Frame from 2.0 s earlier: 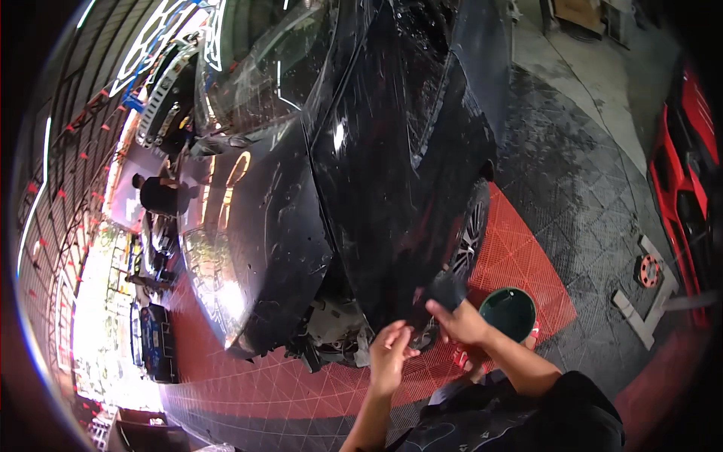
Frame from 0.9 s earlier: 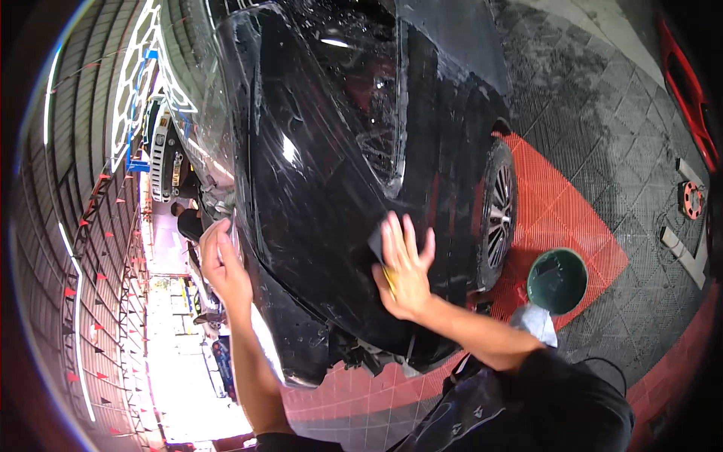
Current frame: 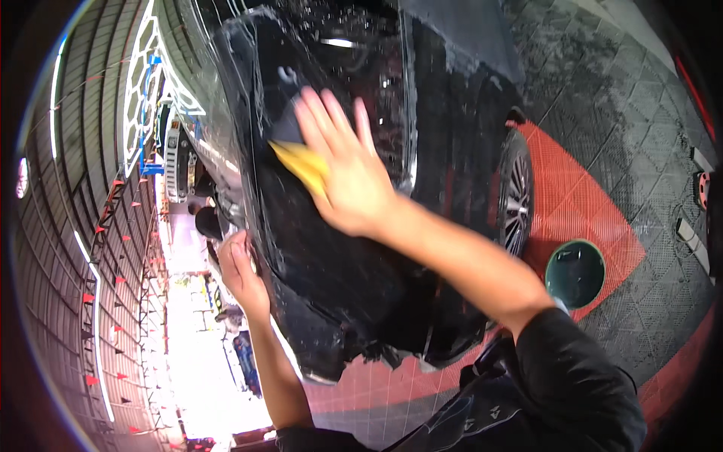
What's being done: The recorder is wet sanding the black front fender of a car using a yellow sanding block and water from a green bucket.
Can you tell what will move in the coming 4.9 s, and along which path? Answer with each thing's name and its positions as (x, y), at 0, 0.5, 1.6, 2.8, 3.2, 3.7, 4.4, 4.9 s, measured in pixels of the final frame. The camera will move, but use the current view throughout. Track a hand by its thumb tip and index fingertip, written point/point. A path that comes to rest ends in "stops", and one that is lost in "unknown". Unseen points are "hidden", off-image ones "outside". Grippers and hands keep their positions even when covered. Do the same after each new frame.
yellow sanding pad with black sandpaper: (298, 149) (351, 227) (339, 203) (288, 140) (249, 54) (241, 56) (305, 148) (304, 183)
left hand: (234, 246)/(244, 235) (238, 251)/(247, 240) (232, 257)/(245, 245) (233, 256)/(248, 248) (238, 253)/(252, 246) (240, 252)/(251, 246) stops
right hand: (316, 181)/(304, 127) (349, 229)/(346, 164) (353, 225)/(353, 155) (304, 153)/(310, 82) (267, 94)/(284, 35) (258, 83)/(275, 28) (309, 159)/(317, 91) (323, 206)/(331, 130)

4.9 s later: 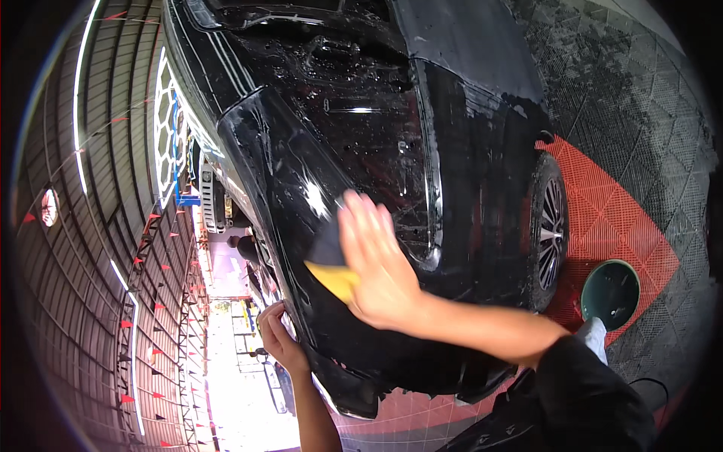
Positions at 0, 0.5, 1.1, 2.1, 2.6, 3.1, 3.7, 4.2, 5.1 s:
yellow sanding pad with black sandpaper: (331, 262) (346, 266) (402, 298) (444, 295) (439, 295) (447, 297) (441, 301) (446, 291) (451, 264)
left hand: (270, 318)/(284, 309) (262, 321)/(280, 311) (256, 321)/(274, 311) (253, 321)/(272, 312) (252, 322)/(269, 313) (254, 323)/(273, 314) (254, 323)/(275, 313) (251, 324)/(271, 316) (263, 327)/(277, 319)
right hand: (352, 279)/(351, 211) (369, 288)/(369, 221) (401, 324)/(406, 270) (433, 304)/(425, 266) (427, 302)/(421, 261) (443, 291)/(432, 252) (422, 309)/(421, 266) (439, 294)/(430, 257) (445, 260)/(430, 225)

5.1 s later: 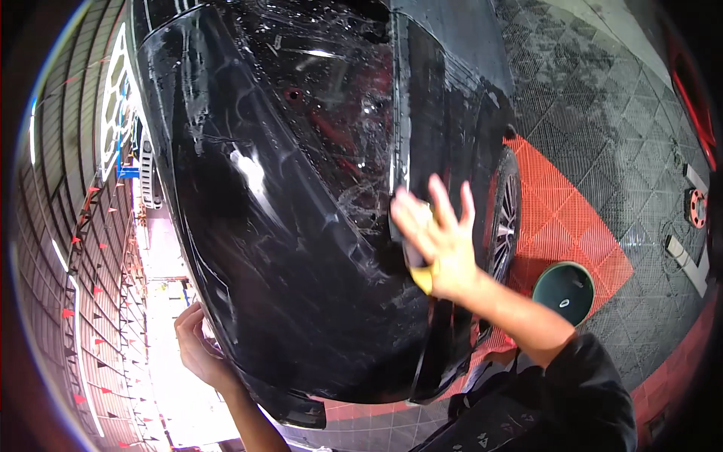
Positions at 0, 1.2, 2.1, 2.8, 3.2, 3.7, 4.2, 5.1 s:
yellow sanding pad with black sandpaper: (417, 254) (464, 250) (477, 156) (473, 158) (458, 157) (469, 71) (462, 98) (467, 49)
left hand: (188, 323)/(205, 313) (188, 340)/(211, 324) (193, 340)/(211, 323) (196, 340)/(216, 329) (190, 341)/(214, 329) (193, 339)/(218, 327) (192, 344)/(216, 333) (203, 340)/(221, 324)
right hand: (409, 250)/(396, 205) (419, 257)/(440, 237) (430, 173)/(455, 165) (428, 145)/(470, 120) (418, 137)/(453, 110) (433, 86)/(452, 81) (417, 91)/(461, 62) (425, 42)/(471, 13)

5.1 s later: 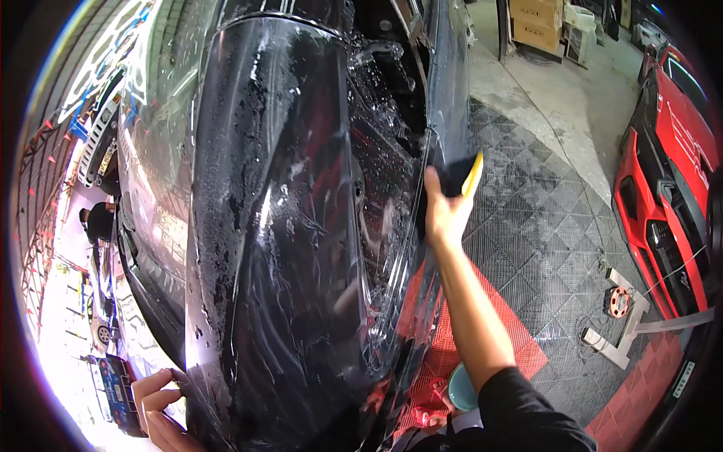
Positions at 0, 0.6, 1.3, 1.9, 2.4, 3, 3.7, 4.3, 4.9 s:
yellow sanding pad with black sandpaper: (461, 176) (467, 153) (465, 124) (466, 134) (468, 127) (463, 146) (467, 152) (437, 245) (433, 290)
left hand: (163, 408)/(177, 389) (173, 400)/(176, 392) (176, 398)/(181, 393) (155, 396)/(182, 393) (153, 397)/(182, 397) (151, 393)/(180, 389) (155, 391)/(185, 385) (145, 393)/(177, 386) (151, 392)/(179, 380)
right hand: (431, 160)/(475, 145) (438, 141)/(479, 131) (437, 129)/(454, 139) (438, 134)/(457, 142) (433, 133)/(465, 125) (430, 153)/(463, 141) (430, 168)/(463, 157) (408, 232)/(451, 208) (402, 267)/(444, 245)

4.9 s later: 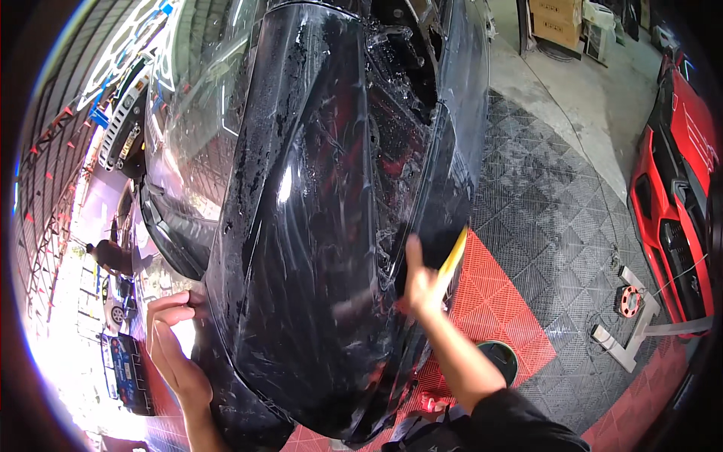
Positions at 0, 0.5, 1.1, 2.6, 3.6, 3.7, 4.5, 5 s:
yellow sanding pad with black sandpaper: (444, 254) (453, 245) (448, 279) (400, 281) (427, 206) (430, 201) (442, 165) (441, 170)
left hand: (162, 323)/(192, 318) (157, 327)/(189, 318) (158, 322)/(191, 309) (139, 332)/(165, 320) (176, 345)/(168, 333) (166, 348)/(165, 337) (170, 343)/(173, 337) (183, 338)/(173, 325)
right hand: (415, 229)/(456, 213) (413, 248)/(439, 235) (407, 279)/(450, 273) (391, 285)/(395, 244) (412, 201)/(425, 156) (417, 192)/(428, 149) (429, 159)/(439, 128) (420, 172)/(433, 141)

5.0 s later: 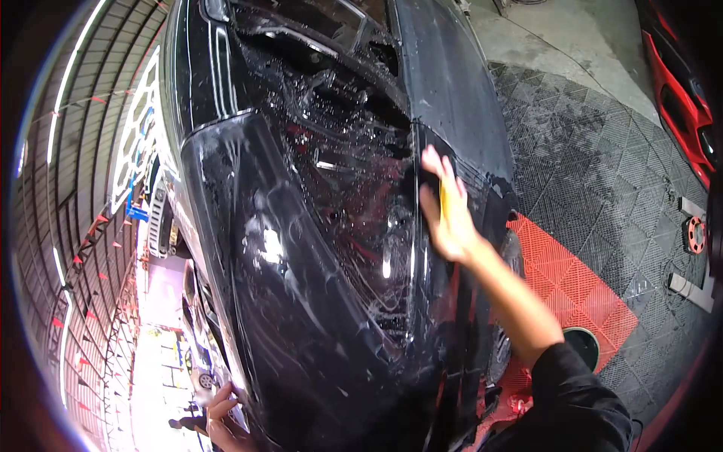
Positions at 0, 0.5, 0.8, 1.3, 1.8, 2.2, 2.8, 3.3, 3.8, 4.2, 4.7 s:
yellow sanding pad with black sandpaper: (438, 194) (426, 379) (417, 386) (357, 296) (285, 214) (290, 233) (351, 396) (350, 408) (369, 427) (349, 408) (386, 451)
left hand: (242, 409)/(231, 401) (226, 416)/(233, 399) (209, 416)/(239, 394) (212, 410)/(244, 388) (217, 417)/(252, 397) (220, 419)/(253, 399) (216, 408)/(249, 391) (208, 402)/(248, 379) (213, 403)/(251, 379) (207, 403)/(248, 383) (207, 404)/(247, 376)
right hand: (417, 205)/(419, 167) (416, 362)/(408, 331) (398, 375)/(398, 343) (348, 305)/(349, 254) (273, 234)/(281, 169) (271, 225)/(269, 161) (337, 386)/(308, 352) (352, 411)/(312, 393) (359, 416)/(328, 398) (340, 410)/(312, 385) (376, 440)/(361, 428)

